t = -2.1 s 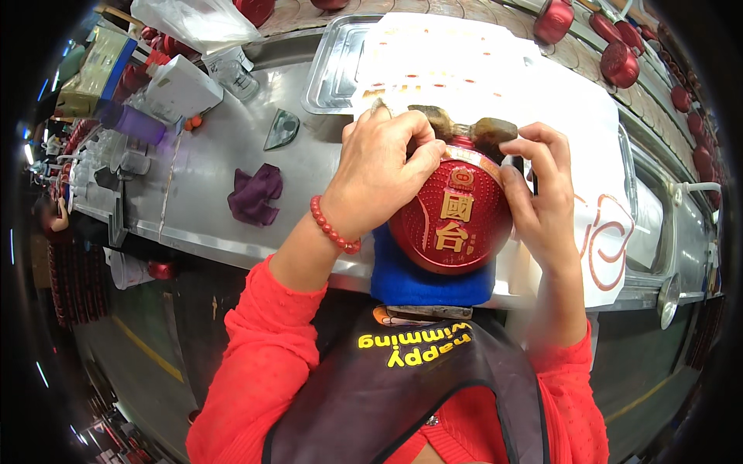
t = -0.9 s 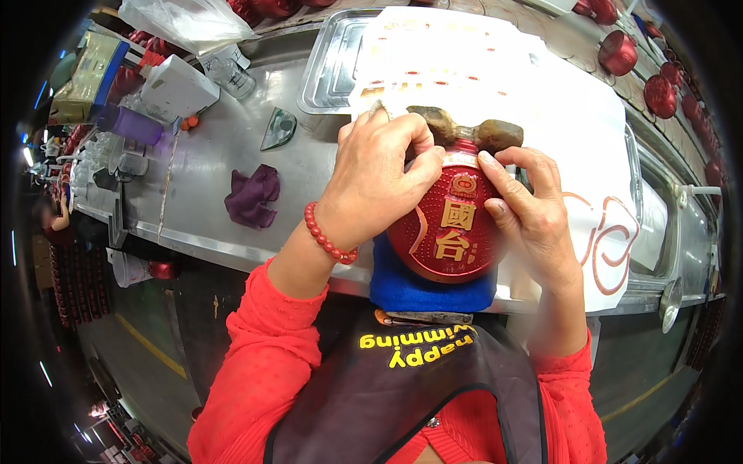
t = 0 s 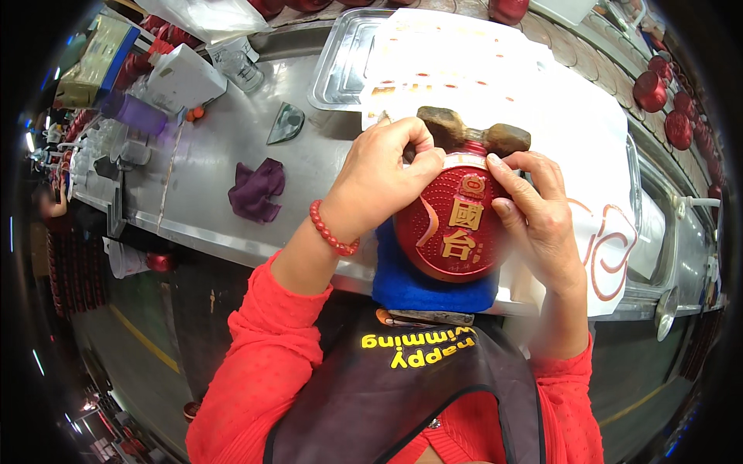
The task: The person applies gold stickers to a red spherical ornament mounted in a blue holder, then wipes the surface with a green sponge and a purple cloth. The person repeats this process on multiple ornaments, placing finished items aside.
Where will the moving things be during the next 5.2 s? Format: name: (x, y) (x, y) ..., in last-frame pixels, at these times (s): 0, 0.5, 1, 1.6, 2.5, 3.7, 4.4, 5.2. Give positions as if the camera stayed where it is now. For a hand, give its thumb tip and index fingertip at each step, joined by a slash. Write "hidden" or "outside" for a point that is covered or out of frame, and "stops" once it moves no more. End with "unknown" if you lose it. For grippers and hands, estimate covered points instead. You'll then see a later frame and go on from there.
round red bottle with gold characters: (457, 218) (453, 217) (455, 216) (454, 217) (456, 216) (454, 216) (464, 215) (472, 229)
gold ring sticker: (466, 160) (454, 161) (453, 161) (440, 167) (443, 166) (436, 167) (496, 168) (511, 191)
left hand: (436, 155)/(423, 159) (430, 165)/(421, 165) (430, 173)/(420, 179) (428, 210)/(400, 165) (427, 181)/(417, 163) (431, 230)/(417, 158) (454, 230)/(464, 155) (486, 226)/(495, 167)
right hand: (495, 199)/(491, 161) (492, 202)/(482, 158) (495, 200)/(487, 158) (482, 201)/(464, 154) (484, 200)/(466, 154) (484, 194)/(466, 150) (517, 215)/(521, 173) (523, 219)/(526, 219)

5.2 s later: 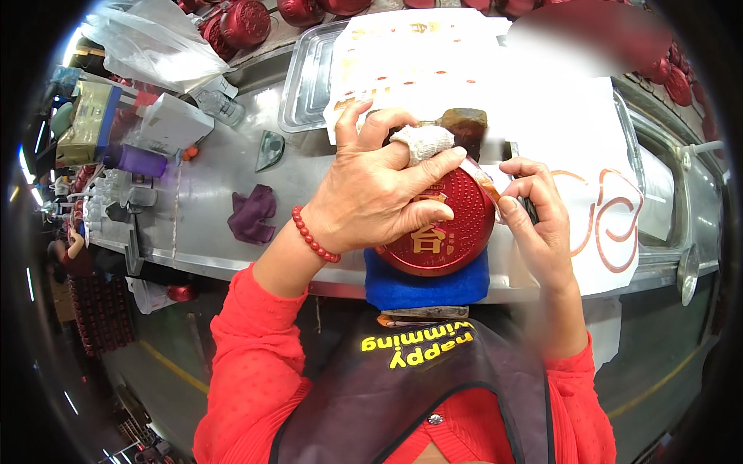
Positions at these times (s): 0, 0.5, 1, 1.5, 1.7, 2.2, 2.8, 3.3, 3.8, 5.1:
round red bottle with gold characters: (441, 220) (441, 222) (444, 218) (445, 209) (449, 221) (446, 222) (422, 202) (421, 207) (425, 204) (428, 202)
gold ring sticker: (478, 175) (480, 179) (485, 198) (491, 208) (489, 217) (483, 229) (446, 193) (426, 204) stops
flat green scraper: (528, 211) (524, 217) hidden hidden hidden hidden hidden (502, 254) hidden hidden
left hand: (454, 215)/(455, 153) (449, 220)/(450, 152) (462, 231)/(468, 164) (479, 281)/(496, 221) (472, 242)/(485, 187) (477, 252)/(489, 204) (451, 265)/(453, 255) (431, 273)/(440, 267) (398, 269)/(407, 267) (390, 251)/(381, 251)
right hand: (500, 201)/(504, 201) (491, 219)/(503, 214) (492, 242)/(498, 239) (492, 295)/(499, 281) (493, 267)/(503, 250) (467, 287)/(468, 275) (505, 250)/(484, 213) (497, 270)/(475, 235) (490, 281)/(464, 246) (470, 257)/(499, 197)

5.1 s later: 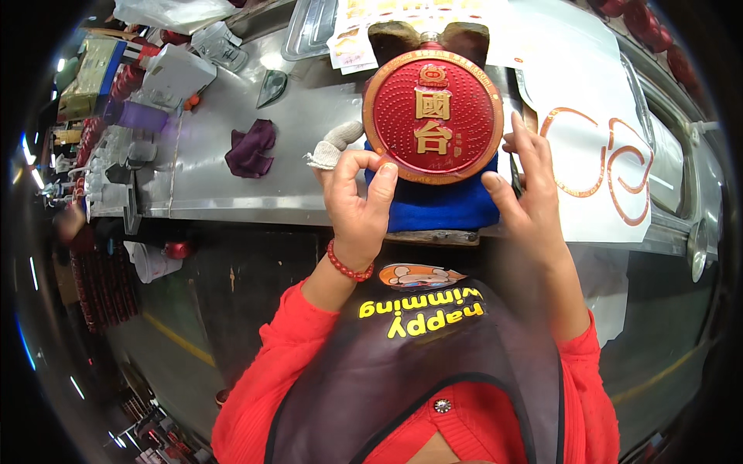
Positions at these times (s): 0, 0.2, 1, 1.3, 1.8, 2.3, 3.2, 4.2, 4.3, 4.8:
round red bottle with gold characters: (433, 116) (433, 117) (433, 116) (434, 116) (434, 116) (443, 114) (458, 112) stops
gold ring sticker: (433, 116) (433, 117) (433, 116) (434, 116) (435, 116) (445, 114) (459, 112) stops
left hand: (392, 168)/(383, 169) (391, 170)/(381, 171) (391, 173)/(381, 172) (402, 183)/(360, 136) (440, 182)/(371, 121) (426, 168)/(367, 118) (432, 197)/(373, 131) (455, 229)/(421, 162) (451, 225)/(412, 158) (448, 219)/(415, 154)
right hand: (479, 177)/(508, 116) (466, 167)/(501, 102) (463, 173)/(500, 99) (463, 172)/(502, 99) (471, 166)/(502, 100) (473, 173)/(510, 105) (478, 171)/(509, 106) (484, 170)/(514, 110) stops

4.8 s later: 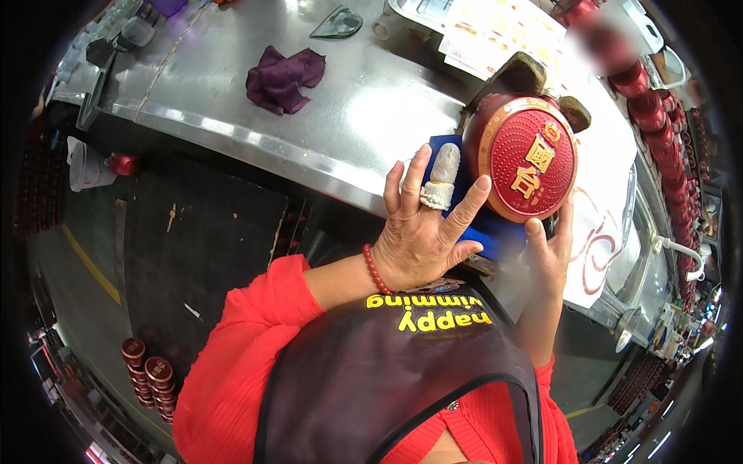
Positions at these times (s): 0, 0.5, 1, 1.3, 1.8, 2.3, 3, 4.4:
left hand: (483, 246)/(485, 178) (470, 208)/(453, 154) (468, 178)/(454, 149) (469, 177)/(453, 148) (476, 180)/(453, 148) (478, 183)/(452, 146) (486, 185)/(451, 141) (518, 209)/(518, 115)

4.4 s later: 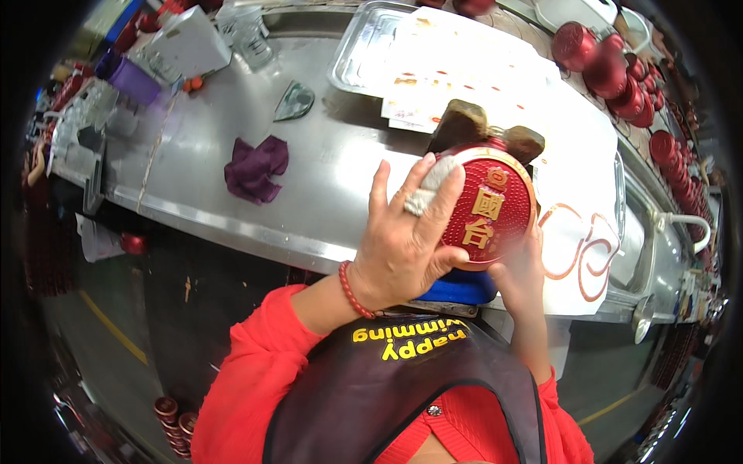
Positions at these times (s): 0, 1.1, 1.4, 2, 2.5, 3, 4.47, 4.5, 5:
round red bottle with gold characters: (483, 206) (469, 200) (471, 200) (471, 201) (475, 205) (477, 198) (481, 207) stops
gold ring sticker: (485, 206) (469, 200) (471, 200) (471, 201) (475, 205) (479, 198) (481, 207) stops
flat green scraper: hidden (518, 245) (524, 238) (547, 211) (509, 130) (457, 261) (552, 237) (549, 241) (519, 261)
purple cloth: (255, 168) (255, 168) (255, 168) (255, 168) (255, 168) (255, 168) (263, 161) (267, 159) (521, 203)
left hand: (472, 263)/(459, 171) (439, 296)/(439, 240) (455, 270)/(401, 184) (436, 246)/(401, 175) (449, 263)/(406, 175) (443, 259)/(410, 172) (274, 163)/(267, 144) (272, 164)/(266, 146) (490, 201)/(505, 197)
right hand: (484, 264)/(519, 203) (514, 240)/(526, 228) (523, 235)/(533, 222) (544, 198)/(552, 177) (507, 124)/(511, 106) (472, 266)/(472, 256) (563, 231)/(565, 219) (560, 235)/(562, 224) (521, 255)/(526, 245)

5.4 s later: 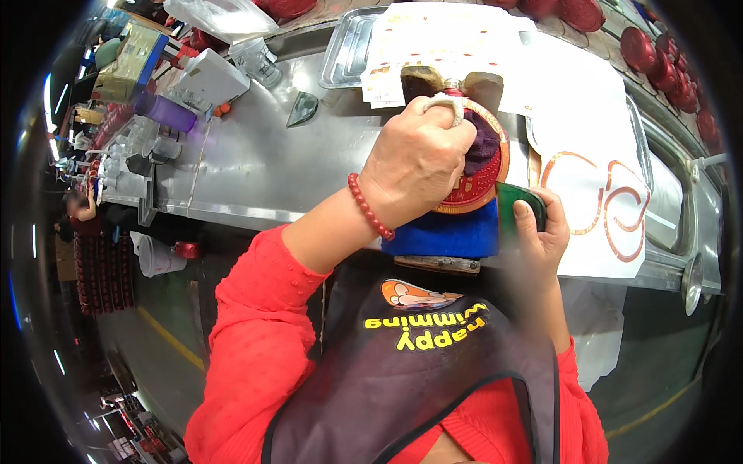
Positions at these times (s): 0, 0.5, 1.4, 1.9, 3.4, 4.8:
flat green scraper: (517, 210) (515, 213) (516, 214) (544, 209) (534, 210) (511, 202)
purple cloth: (479, 142) (465, 181) (452, 205) (508, 141) (468, 179) (378, 189)
left hand: (451, 148)/(450, 146) (432, 175)/(449, 162) (429, 222)/(448, 207) (491, 131)/(493, 123) (440, 189)/(453, 176) (376, 140)/(380, 120)
right hand: (517, 203)/(522, 196) (514, 204)/(519, 198) (520, 199)/(521, 193) (548, 200)/(547, 195) (537, 201)/(537, 195) (516, 188)/(520, 178)

